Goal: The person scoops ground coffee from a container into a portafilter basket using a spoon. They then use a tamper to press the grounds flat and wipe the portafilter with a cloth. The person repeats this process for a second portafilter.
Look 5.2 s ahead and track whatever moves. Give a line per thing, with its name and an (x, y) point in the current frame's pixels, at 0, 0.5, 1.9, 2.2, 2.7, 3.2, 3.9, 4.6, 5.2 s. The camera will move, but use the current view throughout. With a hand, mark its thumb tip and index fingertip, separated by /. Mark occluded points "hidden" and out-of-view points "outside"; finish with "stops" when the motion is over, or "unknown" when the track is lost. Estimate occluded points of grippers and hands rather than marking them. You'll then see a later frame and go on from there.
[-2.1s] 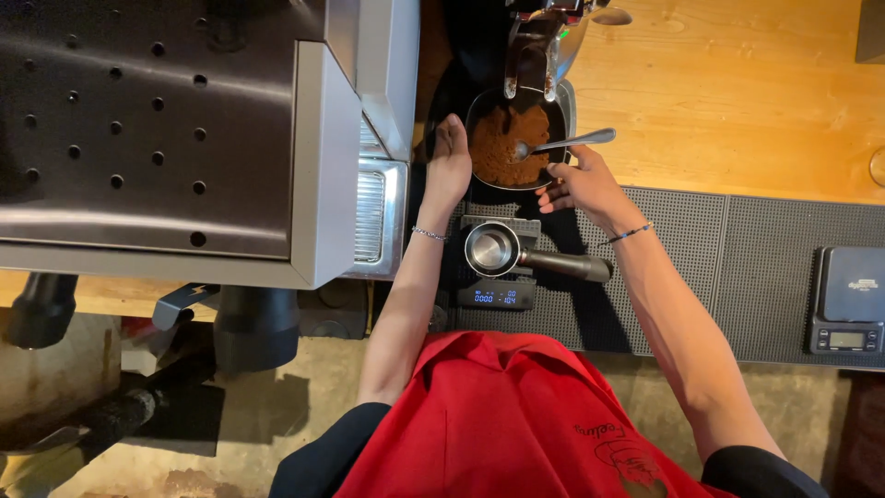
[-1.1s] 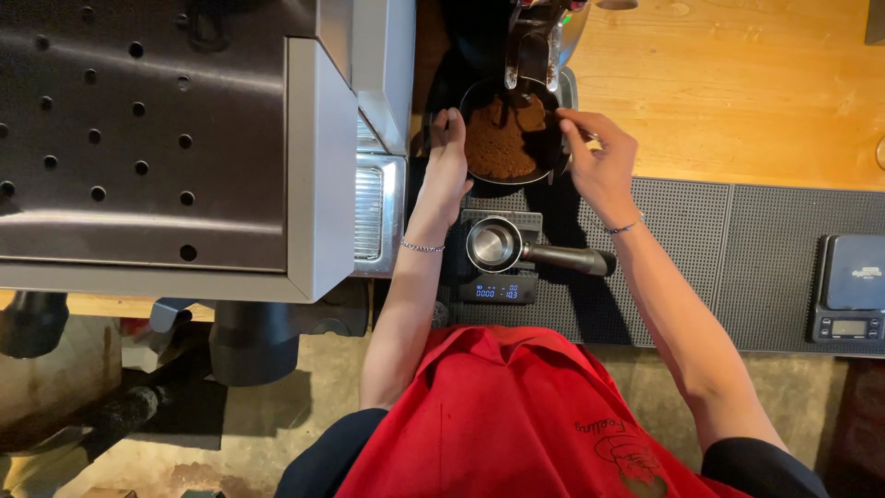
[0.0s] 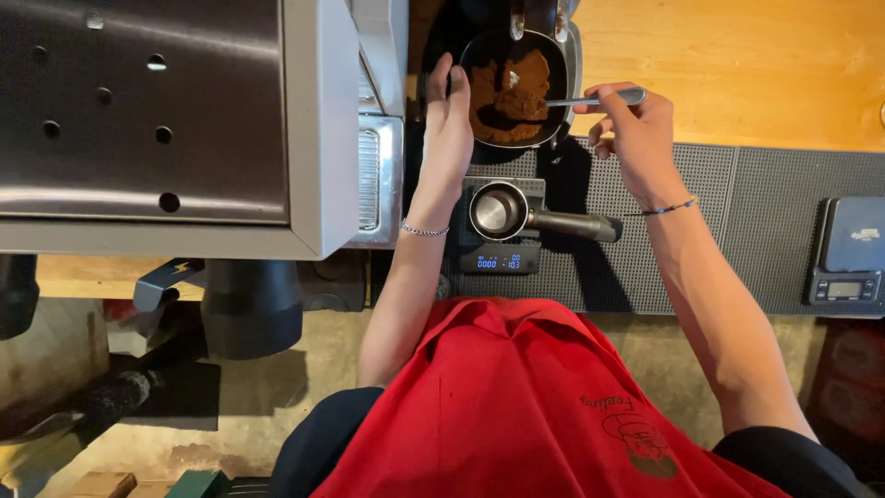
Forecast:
metal spoon: (567, 102) (574, 177) (566, 181) (566, 190) (563, 210) (549, 202) (576, 77) (554, 108) (568, 156)
round black coffee distributor: (441, 288) hidden (396, 295) (323, 271) stops
left hand: (456, 74)/(448, 56) (461, 144)/(450, 104) (403, 305)/(392, 266) (337, 278)/(307, 246) (429, 268)/(420, 280) (421, 235)/(433, 250) (430, 233)/(441, 249) stops
right hand: (601, 87)/(586, 97) (616, 162)/(603, 171) (613, 167)/(599, 174) (610, 178)/(596, 184) (605, 199)/(591, 203) (587, 206)/(573, 197) (616, 90)/(603, 82) (576, 101)/(566, 99) (615, 142)/(601, 145)

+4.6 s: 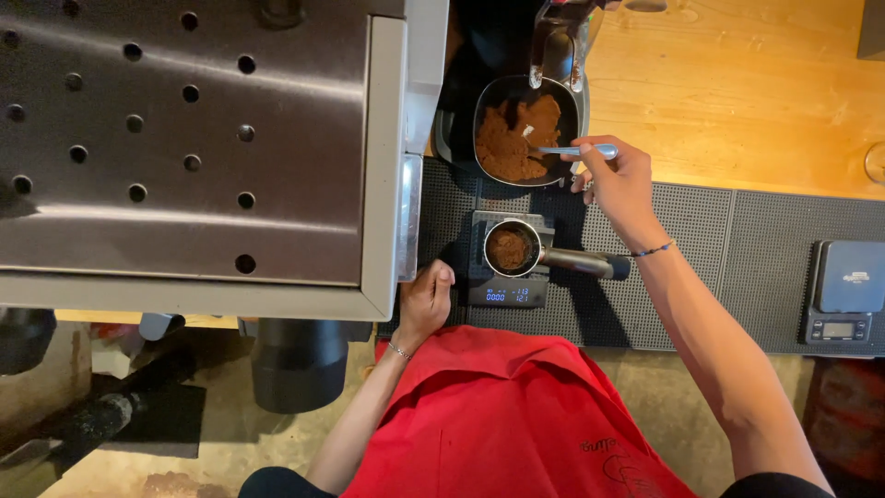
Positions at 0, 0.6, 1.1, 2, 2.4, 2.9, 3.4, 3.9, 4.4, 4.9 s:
metal spoon: (564, 151) (581, 198) (574, 245) (582, 236) (600, 222) (573, 140) (575, 155) (582, 153) (589, 164) (589, 222)
right hand: (587, 146)/(577, 143) (628, 189)/(614, 191) (608, 256)/(593, 247) (628, 238)/(616, 236) (650, 220)/(638, 217) (611, 154)/(599, 145) (606, 146)/(595, 150) (619, 144)/(607, 148) (634, 161)/(622, 162) (636, 225)/(627, 220)

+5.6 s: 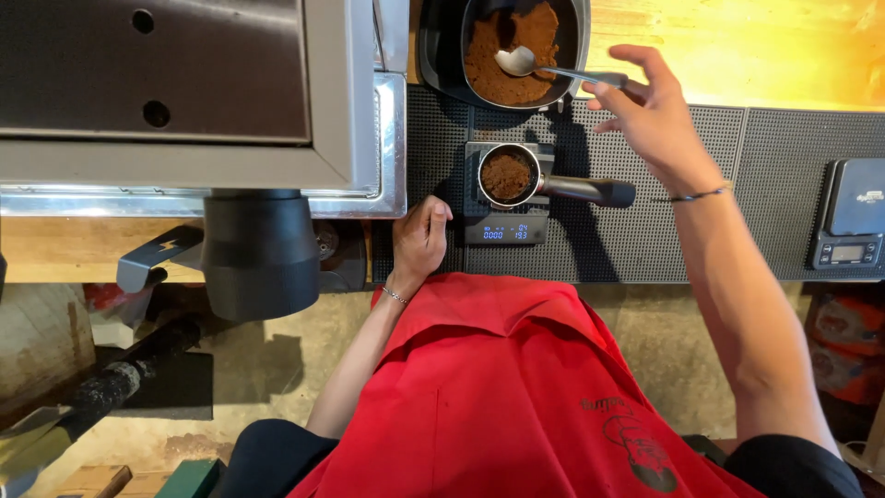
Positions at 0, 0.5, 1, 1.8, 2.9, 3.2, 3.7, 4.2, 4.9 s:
black-handled portafilter: (550, 184) (550, 183) (535, 198) (323, 326) (357, 321) (353, 309) stops
metal dosing ring: (509, 174) (509, 174) (519, 156) (334, 292) (338, 307) (402, 254) (415, 239) stops
round black coffee distributor: (324, 242) (324, 242) (324, 242) (324, 242) (324, 242) (324, 242) (319, 245) (315, 305) (302, 306)
left hand: (437, 206)/(445, 221) (445, 243)/(452, 257) (410, 336)/(411, 346) (284, 359)/(283, 353) (379, 347)/(379, 351) (376, 347)/(378, 353) (374, 347)/(374, 356) stops
right hand: (600, 86)/(607, 60) (559, 230)/(571, 181) (537, 230)/(566, 230) (328, 336)/(325, 352) (299, 338)/(331, 292) (352, 283)/(395, 246) (311, 273)/(311, 222) (337, 324)/(291, 304) (327, 317)/(283, 307)

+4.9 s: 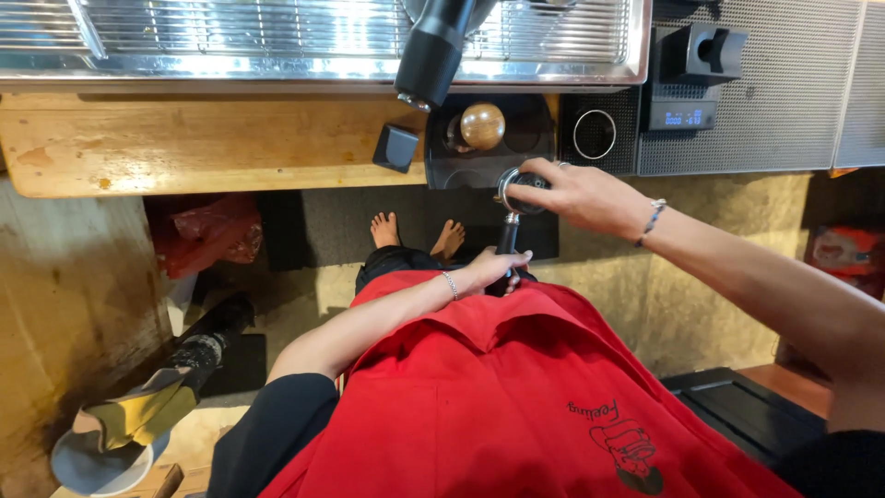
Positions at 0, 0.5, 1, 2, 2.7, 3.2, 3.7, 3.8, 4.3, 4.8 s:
black-handled portafilter: (512, 221) (516, 223) (512, 221) (507, 225) (506, 228) (514, 247) (509, 226) (508, 225) (516, 204) (436, 269)
round black coffee distributor: (528, 190) (531, 193) (543, 187) (536, 124) stops
wooden-handled tamper: (481, 126) (481, 126) (481, 126) (530, 185) (533, 179) (539, 169) (518, 148) (491, 130) (482, 118) (482, 118)
left hand: (532, 257)/(527, 269) (534, 257)/(530, 269) (531, 255)/(526, 267) (521, 263)/(514, 272) (522, 279)/(509, 279) (531, 270)/(525, 282) (525, 261)/(521, 271) (523, 259)/(519, 269) (516, 276)/(500, 235) (461, 240)/(433, 184)
right hand: (554, 198)/(511, 190) (541, 192)/(532, 182) (530, 201)/(536, 156) (523, 210)/(527, 198) (510, 187)/(524, 200) (524, 157)/(533, 181) (523, 164)/(520, 144) (507, 142)/(491, 129) (486, 217)/(509, 219) (414, 294)/(414, 281)

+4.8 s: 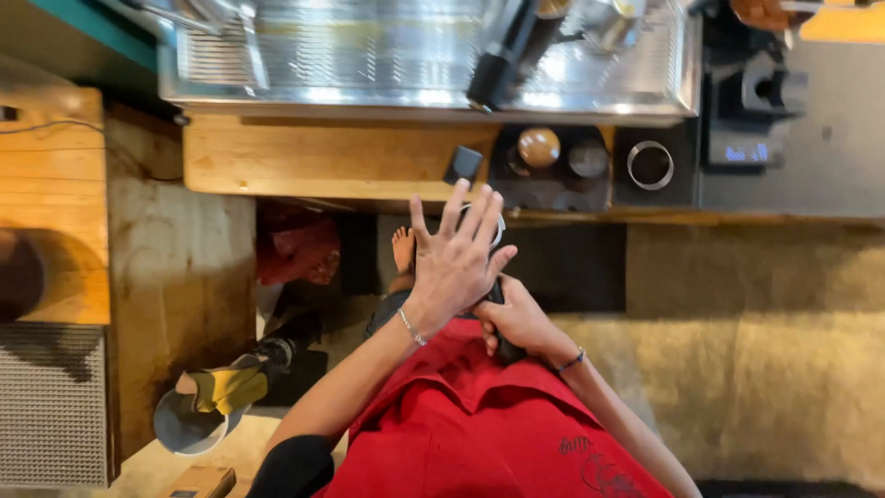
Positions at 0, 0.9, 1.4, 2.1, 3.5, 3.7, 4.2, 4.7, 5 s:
black-handled portafilter: (494, 284) outside (276, 91) (277, 38) stops
black-handled portafilter: (503, 53) (503, 53) (503, 53) (503, 53) (503, 53) (503, 53) (503, 53) (519, 41) outside
left hand: (517, 247)/(496, 200) (200, 182)/(230, 178) outside outside (488, 256)/(491, 248) (562, 255)/(571, 237) (628, 265)/(632, 246) (561, 280)/(553, 258) (487, 276)/(486, 255)
right hand: (472, 305)/(472, 294) outside (254, 20)/(282, 6) (568, 104)/(582, 83) (534, 168)/(537, 155) (600, 218)/(599, 209) (705, 189)/(695, 185) outside/(510, 24) outside

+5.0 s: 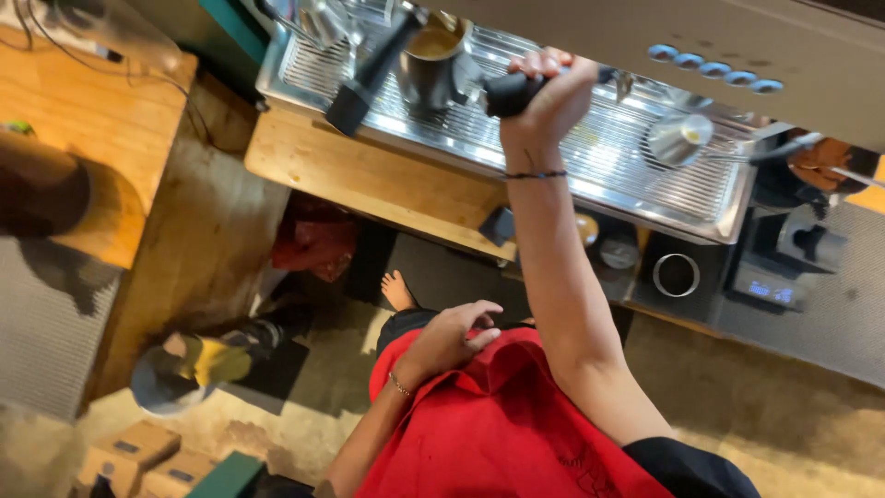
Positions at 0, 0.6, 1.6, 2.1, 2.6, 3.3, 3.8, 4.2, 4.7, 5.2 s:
black-handled portafilter: (553, 83) (283, 254) (143, 379) (174, 369) (188, 377) (132, 409) (99, 424) (76, 449) (75, 431) (121, 361)
brown and yellow cloth: (212, 360) (212, 360) (204, 451) outside (175, 481) (53, 453) (73, 439) (26, 453) (125, 447) (112, 424)
left hand: (490, 332)/(495, 311) (223, 354)/(181, 377) outside outside outside (12, 474)/outside (45, 443)/(9, 437) (86, 462)/(59, 449) (100, 418)/(82, 409) (146, 381)/(113, 371)
right hand: (555, 58)/(559, 70) (287, 286)/(297, 284) (179, 373)/(184, 368) (209, 369)/(212, 355) (219, 374)/(226, 363) (143, 406)/(157, 406) (138, 432)/(145, 427) (112, 439)/(121, 441) (117, 436)/(124, 430) (165, 402)/(161, 389)

